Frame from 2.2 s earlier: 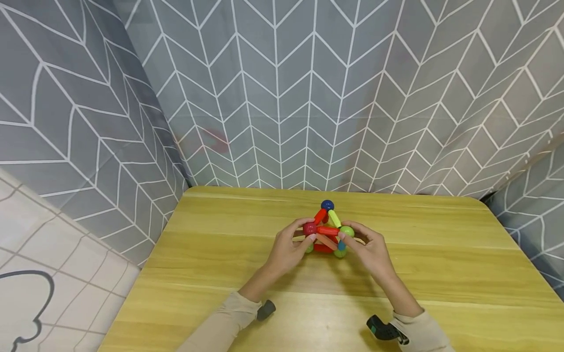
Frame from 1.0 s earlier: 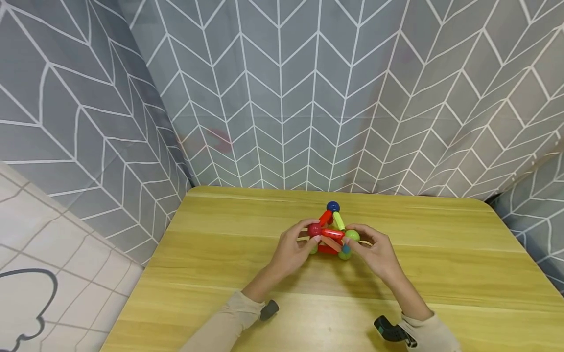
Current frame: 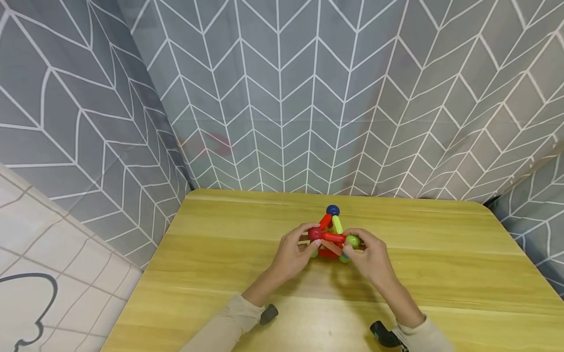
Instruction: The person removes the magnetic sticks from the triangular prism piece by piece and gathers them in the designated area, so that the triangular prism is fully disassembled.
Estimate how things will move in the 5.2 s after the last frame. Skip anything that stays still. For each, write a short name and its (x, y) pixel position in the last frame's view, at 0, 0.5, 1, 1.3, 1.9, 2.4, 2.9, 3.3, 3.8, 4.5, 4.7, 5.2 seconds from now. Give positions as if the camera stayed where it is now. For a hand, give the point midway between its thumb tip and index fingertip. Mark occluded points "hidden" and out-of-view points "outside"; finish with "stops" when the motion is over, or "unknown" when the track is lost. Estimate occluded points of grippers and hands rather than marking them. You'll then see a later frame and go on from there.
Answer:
green magnetic ball: (352, 242) (363, 239) (364, 236) (360, 234) (349, 227) hidden hidden hidden hidden (319, 220) stops
right hand: (343, 241) (355, 235) (359, 233) (355, 230) (344, 224) (339, 219) (336, 216) (337, 216) (342, 211) (342, 210) (338, 214) (334, 221)

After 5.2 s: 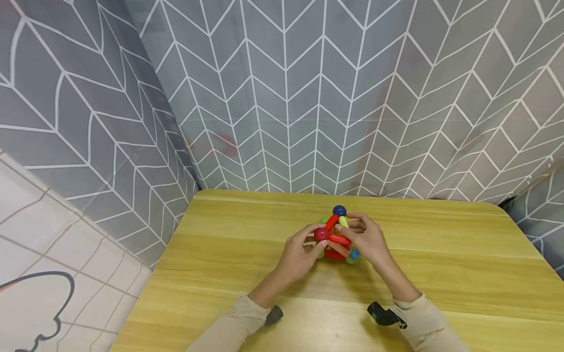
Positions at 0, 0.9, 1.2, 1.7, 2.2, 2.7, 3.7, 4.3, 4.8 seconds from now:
green magnetic ball: (325, 220) (325, 220) (325, 220) (325, 220) (325, 220) (325, 220) (325, 220) (325, 220) (317, 348)
lime green magnetic stick: (344, 223) (353, 222) (353, 221) (354, 222) (355, 223) (365, 226) (358, 291) (341, 318) (336, 340)
right hand: (340, 222) (347, 220) (346, 218) (343, 218) (343, 218) (353, 222) (351, 292) (335, 321) (331, 343)

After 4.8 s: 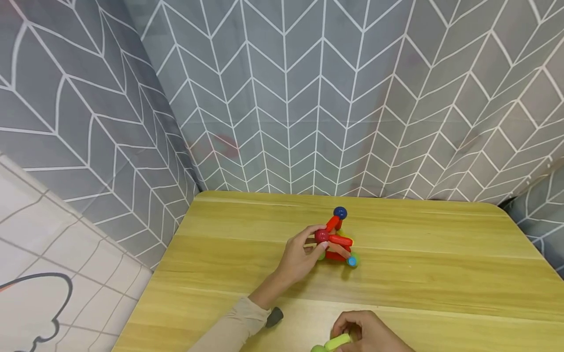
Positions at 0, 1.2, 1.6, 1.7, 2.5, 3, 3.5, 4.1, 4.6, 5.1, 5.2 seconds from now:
green magnetic ball: (318, 349) (332, 334) (365, 282) (375, 268) (376, 238) (375, 238) (492, 309) stops
lime green magnetic stick: (337, 341) (351, 323) (384, 282) (394, 271) (393, 243) (391, 246) (467, 295) stops
right hand: (332, 345) (348, 325) (385, 277) (391, 271) (388, 243) (386, 245) (372, 230) (330, 241) stops

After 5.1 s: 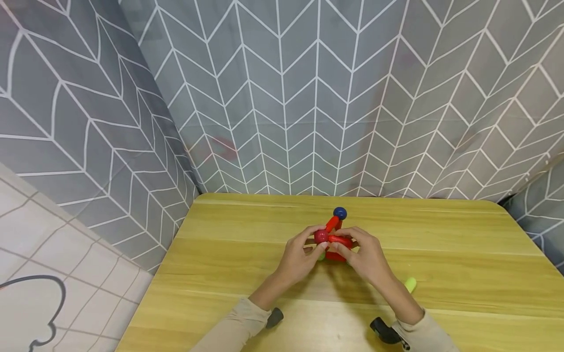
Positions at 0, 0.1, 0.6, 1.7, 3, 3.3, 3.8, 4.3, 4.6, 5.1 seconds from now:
red magnetic stick: (341, 241) (341, 240) (340, 239) (339, 241) (341, 239) (342, 240) (365, 232) (387, 233) (389, 237) (380, 238)
right hand: (331, 242) (330, 241) (327, 240) (327, 241) (327, 240) (328, 241) (354, 231) (383, 231) (384, 236) (374, 239)

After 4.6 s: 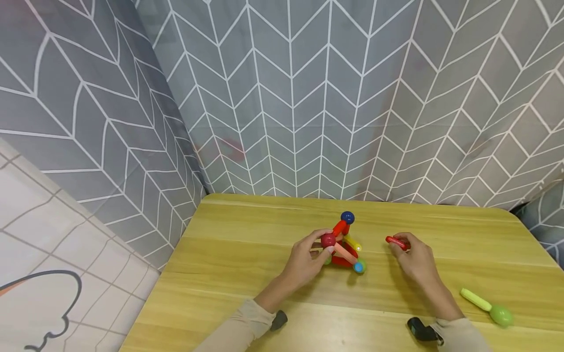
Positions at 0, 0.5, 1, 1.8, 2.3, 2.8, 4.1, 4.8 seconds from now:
magnetic stick-and-ball prism: (343, 245) (343, 246) (343, 246) (343, 246) (344, 246) (336, 251) stops
red magnetic stick: (397, 242) (387, 243) (385, 244) (390, 245) stops
dark blue magnetic ball: (347, 217) (347, 218) (348, 217) (348, 218) (349, 218) (353, 229) stops
left hand: (333, 242) (333, 242) (332, 242) (333, 242) (335, 240) (324, 236) stops
right hand: (392, 241) (381, 243) (379, 245) (380, 230) (354, 219) (346, 228) stops

